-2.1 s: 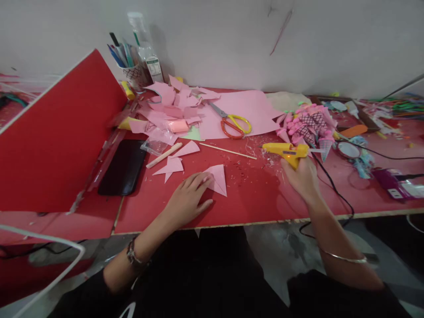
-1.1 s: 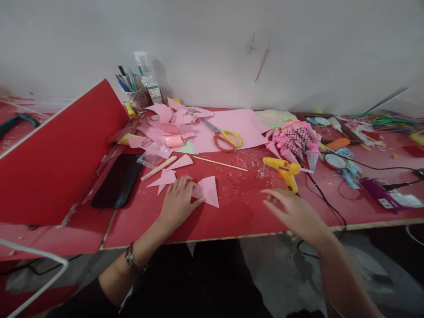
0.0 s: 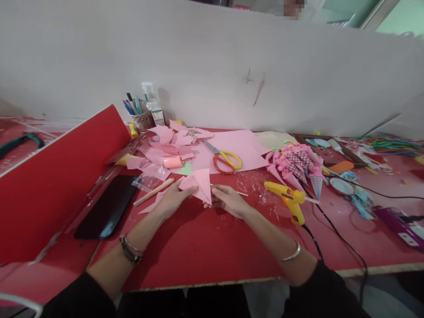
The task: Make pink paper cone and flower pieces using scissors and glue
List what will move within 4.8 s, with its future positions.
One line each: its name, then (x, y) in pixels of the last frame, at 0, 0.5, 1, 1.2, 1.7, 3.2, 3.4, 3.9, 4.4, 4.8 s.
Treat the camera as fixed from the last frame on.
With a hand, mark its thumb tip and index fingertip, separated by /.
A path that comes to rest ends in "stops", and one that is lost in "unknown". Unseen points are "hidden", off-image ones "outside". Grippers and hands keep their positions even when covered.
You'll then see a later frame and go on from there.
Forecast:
pink paper cone: (200, 184) (203, 195) (204, 194) (204, 195) (204, 196) (202, 193) (201, 192) (204, 198) (205, 197) (214, 186)
left hand: (200, 187)/(196, 189) (201, 196)/(205, 192) (204, 199)/(211, 194) (204, 202)/(210, 195) (203, 196)/(207, 194) (198, 191)/(194, 196) (196, 190)/(193, 195) (199, 193)/(196, 200) (191, 185)/(194, 197) (206, 203)/(205, 204)
right hand: (209, 190)/(206, 197) (207, 197)/(209, 203) (206, 198)/(204, 205) (205, 199)/(207, 205) (204, 200)/(209, 206) (202, 213)/(206, 216) (202, 213)/(207, 215) (203, 206)/(207, 210) (203, 205)/(206, 209) (206, 199)/(206, 199)

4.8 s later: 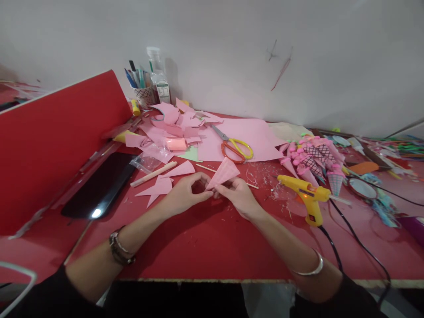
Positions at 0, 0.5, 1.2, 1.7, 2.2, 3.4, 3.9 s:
pink paper cone: (224, 173) (227, 174) (221, 184) (220, 187) stops
left hand: (213, 191)/(212, 192) (208, 184)/(208, 179) (207, 178)/(205, 181) (205, 175)/(203, 183) (201, 173)/(200, 181) (201, 173)/(198, 178) (201, 174)/(197, 178)
right hand: (214, 186)/(213, 186) (222, 178)/(225, 180) (216, 185)/(223, 189) (212, 188)/(222, 191) stops

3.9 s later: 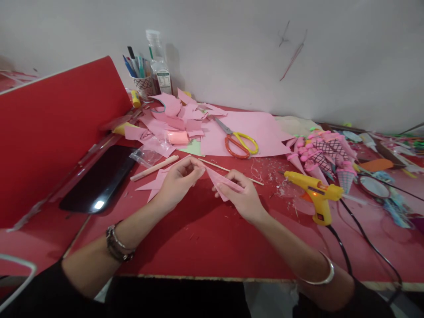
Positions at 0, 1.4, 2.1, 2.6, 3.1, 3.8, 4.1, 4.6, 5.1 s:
pink paper cone: (223, 183) (221, 183) (222, 187) (219, 186) (217, 191) (217, 195) stops
left hand: (204, 169)/(200, 173) (211, 176)/(207, 180) (217, 182)/(216, 193) (213, 180)/(207, 196) (219, 184)/(215, 195) (217, 189)/(210, 200) stops
right hand: (215, 183)/(225, 190) (224, 187)/(225, 195) (223, 186)/(217, 180) (236, 176)/(221, 176) (220, 183)/(224, 186) (229, 175)/(232, 178) stops

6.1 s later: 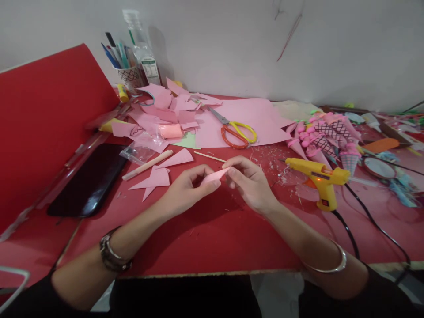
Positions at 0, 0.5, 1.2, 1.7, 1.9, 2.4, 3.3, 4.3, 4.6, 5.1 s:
pink paper cone: (213, 178) (207, 180) (211, 180) (216, 188) (219, 190) (223, 189) (220, 186) (223, 193) (220, 193) (219, 195)
left hand: (219, 180)/(215, 187) (218, 181)/(207, 182) (221, 186)/(204, 189) (216, 178)/(210, 192) (218, 179)/(210, 195) (218, 180)/(216, 195) (215, 177)/(213, 180) stops
right hand: (226, 169)/(224, 169) (218, 176)/(216, 178) (217, 177)/(217, 179) (220, 174)/(219, 177) (219, 175)/(219, 178) (217, 176)/(217, 180) (220, 176)/(220, 181) (225, 172)/(217, 170) (225, 172)/(214, 171) (221, 174)/(220, 173)

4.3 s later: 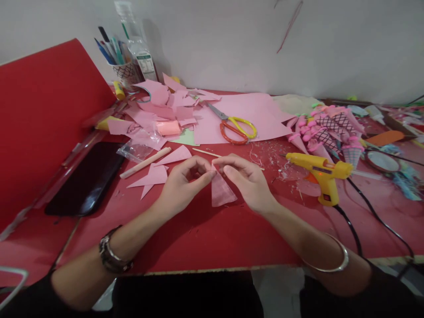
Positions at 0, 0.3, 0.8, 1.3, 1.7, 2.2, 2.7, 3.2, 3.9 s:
pink paper cone: (221, 189) (218, 189) (218, 191) (218, 193) (218, 193) (218, 193) (218, 193) (217, 194) (215, 196)
right hand: (223, 168)/(215, 166) (223, 168)/(212, 167) (219, 169)/(218, 169) (221, 166)/(223, 169) (220, 167)/(225, 169) (224, 161)/(218, 168) (219, 169)/(227, 173) (215, 173)/(212, 169) (225, 161)/(223, 166)

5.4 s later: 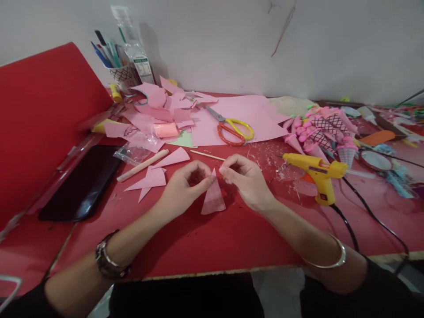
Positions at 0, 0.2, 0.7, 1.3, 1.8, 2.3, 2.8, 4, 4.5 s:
pink paper cone: (213, 196) (214, 196) (214, 196) (214, 198) (211, 194) (211, 197) (211, 199) (206, 198) (209, 209)
left hand: (214, 176)/(210, 180) (214, 176)/(210, 180) (214, 176)/(210, 180) (215, 177)/(211, 181) (206, 170)/(202, 174) (211, 174)/(206, 177) (213, 176)/(208, 179) (207, 170)/(201, 175) (217, 179)/(206, 184)
right hand: (219, 169)/(224, 171) (220, 167)/(218, 166) (215, 171)/(212, 169) (219, 166)/(219, 171) (230, 156)/(229, 156) (229, 162)/(232, 160) (221, 167)/(218, 166) (220, 168)/(222, 161) (222, 163)/(218, 165)

